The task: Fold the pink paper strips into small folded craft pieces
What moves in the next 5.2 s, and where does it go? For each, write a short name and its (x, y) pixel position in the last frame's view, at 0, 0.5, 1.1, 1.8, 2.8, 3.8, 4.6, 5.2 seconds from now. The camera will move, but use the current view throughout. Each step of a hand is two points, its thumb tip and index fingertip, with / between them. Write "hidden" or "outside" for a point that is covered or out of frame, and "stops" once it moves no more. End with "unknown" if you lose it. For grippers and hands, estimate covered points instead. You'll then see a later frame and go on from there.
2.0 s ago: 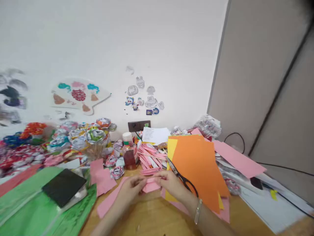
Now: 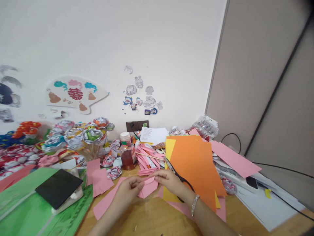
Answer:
pink paper strip: (148, 187) (149, 188) (151, 184) (150, 192) (153, 189) (145, 180) (148, 180) (149, 183)
left hand: (146, 181)/(144, 189) (147, 182)/(148, 189) (146, 183)/(142, 191) (150, 187)/(155, 192) (152, 191)/(157, 195) (143, 175)/(142, 175) (144, 175)/(144, 181) (147, 179)/(145, 187)
right hand: (154, 179)/(149, 177) (151, 177)/(152, 181) (155, 175)/(155, 179) (150, 186)/(149, 188) (157, 178)/(151, 169) (153, 184)/(151, 186) (154, 177)/(149, 173) (151, 181)/(150, 185)

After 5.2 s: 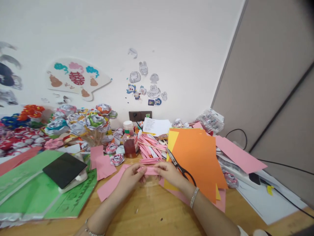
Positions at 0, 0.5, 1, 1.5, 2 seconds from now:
left hand: (149, 167)/(147, 175) (150, 171)/(150, 177) (149, 168)/(148, 175) (148, 168)/(149, 167) (150, 170)/(149, 163)
right hand: (153, 169)/(152, 174) (152, 172)/(151, 177) (156, 169)/(152, 170) (153, 170)/(149, 166) (153, 172)/(149, 163)

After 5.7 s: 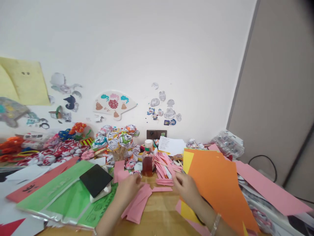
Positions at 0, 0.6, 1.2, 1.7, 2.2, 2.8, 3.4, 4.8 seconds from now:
pink paper strip: (139, 204) (140, 203) (161, 194) (164, 197) (161, 204) (163, 203) (168, 201) (178, 191)
left hand: (142, 183)/(140, 183) (142, 187)/(143, 180) (164, 181)/(165, 180) (165, 185)/(162, 192) (166, 184)/(168, 190) (168, 185)/(169, 190) (174, 191)/(176, 191) (182, 187)/(180, 197)
right hand: (173, 176)/(176, 187) (169, 175)/(168, 173) (165, 183)/(161, 178) (168, 186)/(168, 190) (168, 189)/(165, 189) (164, 193)/(164, 186) (170, 186)/(169, 187) (180, 182)/(180, 182)

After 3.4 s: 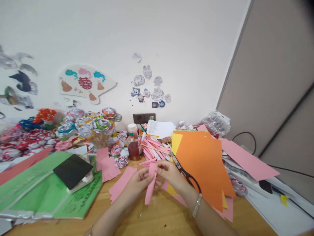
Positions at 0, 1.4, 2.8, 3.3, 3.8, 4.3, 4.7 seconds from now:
pink paper strip: (151, 184) (163, 172) (163, 169) (164, 168) (162, 174) stops
left hand: (158, 173)/(161, 172) (167, 167)/(166, 177) (164, 169)/(165, 163) (164, 170)/(164, 162) (165, 169)/(166, 170) (166, 169)/(166, 171) (166, 170)/(166, 174)
right hand: (154, 168)/(154, 169) (166, 163)/(166, 163) (167, 163)/(167, 165) (167, 162)/(167, 165) (162, 162)/(163, 165) stops

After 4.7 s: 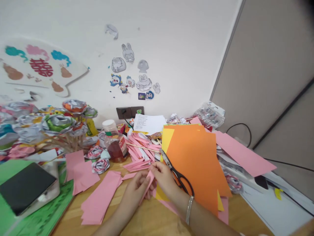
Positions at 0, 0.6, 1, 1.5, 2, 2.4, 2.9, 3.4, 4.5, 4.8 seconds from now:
pink paper strip: (148, 182) (146, 186) (146, 194) (144, 187) (143, 184) (146, 177) (142, 188) (139, 194) (105, 174) (103, 166)
left hand: (153, 174)/(154, 179) (151, 174)/(151, 180) (149, 175)/(150, 183) (146, 173)/(147, 176) (145, 162)/(147, 165) (141, 147)/(148, 153) (140, 150)/(143, 165) (136, 149)/(135, 167) (92, 138)/(101, 149) (88, 129)/(97, 141)
right hand: (151, 166)/(151, 171) (149, 167)/(150, 171) (147, 171)/(149, 175) (148, 171)/(150, 174) (150, 161)/(155, 166) (150, 142)/(151, 150) (150, 148)/(157, 158) (146, 145)/(152, 162) (115, 188)/(132, 199) (113, 175)/(127, 196)

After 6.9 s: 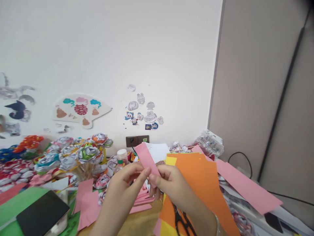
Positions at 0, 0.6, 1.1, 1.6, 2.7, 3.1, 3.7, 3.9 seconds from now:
pink paper strip: (148, 163) (149, 165) (149, 165) (147, 164) (141, 167) (137, 170) (133, 176) (127, 187)
left hand: (152, 169)/(149, 181) (151, 168)/(149, 185) (152, 170)/(150, 185) (146, 166)/(145, 177) (143, 167)/(139, 184) (145, 166)/(143, 173) (138, 164)/(138, 174) (131, 164)/(133, 174)
right hand: (150, 176)/(153, 188) (154, 172)/(155, 189) (154, 174)/(154, 193) (149, 177)/(151, 191) (143, 182)/(143, 194) (140, 186)/(142, 199) (135, 196)/(139, 210) (129, 207)/(136, 221)

